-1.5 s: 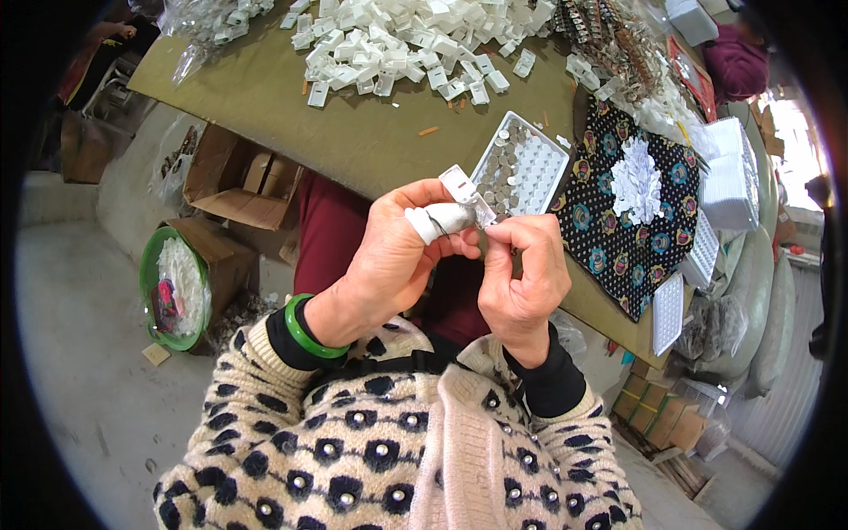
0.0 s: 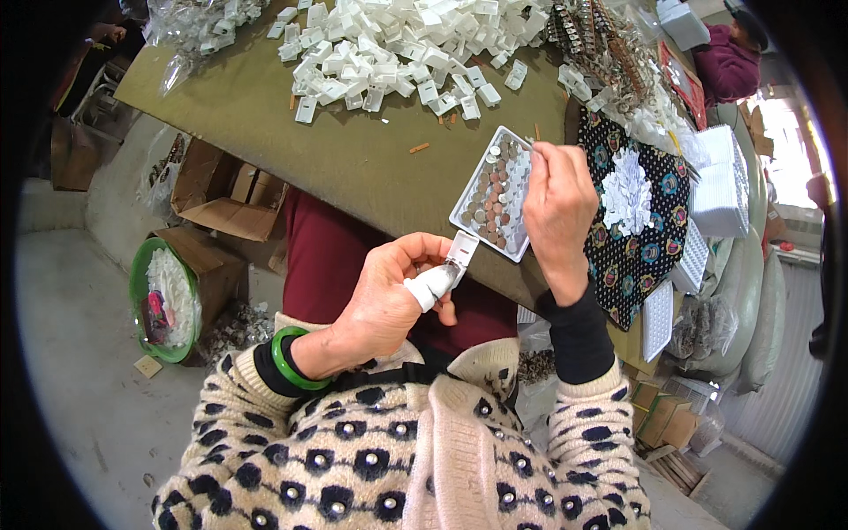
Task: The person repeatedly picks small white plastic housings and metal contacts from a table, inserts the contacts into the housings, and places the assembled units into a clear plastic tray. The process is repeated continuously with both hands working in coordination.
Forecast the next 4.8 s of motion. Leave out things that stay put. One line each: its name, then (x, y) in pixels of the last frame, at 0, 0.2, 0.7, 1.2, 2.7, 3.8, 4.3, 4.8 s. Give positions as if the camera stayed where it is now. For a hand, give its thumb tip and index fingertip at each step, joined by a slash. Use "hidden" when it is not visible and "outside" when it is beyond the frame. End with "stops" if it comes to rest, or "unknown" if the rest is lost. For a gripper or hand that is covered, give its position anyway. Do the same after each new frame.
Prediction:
small white hinged plastic housing: (458, 257) (452, 243) (452, 220) (455, 213) (477, 229) (483, 226) (495, 249) (488, 248)
small silver button cell: hidden hidden hidden (544, 159) (470, 245) (478, 241) (487, 261) (481, 261)
left hand: (454, 268)/(462, 254) (449, 254)/(452, 241) (449, 235)/(454, 219) (450, 229)/(457, 213) (463, 259)/(465, 232) (456, 241)/(471, 217) (469, 260)/(480, 244) (464, 252)/(475, 243)
right hand: (535, 159)/(536, 153) (522, 154)/(520, 147) (513, 164)/(517, 157) (544, 157)/(539, 154) (483, 258)/(486, 245) (494, 240)/(503, 228) (495, 262)/(505, 242) (507, 238)/(504, 212)

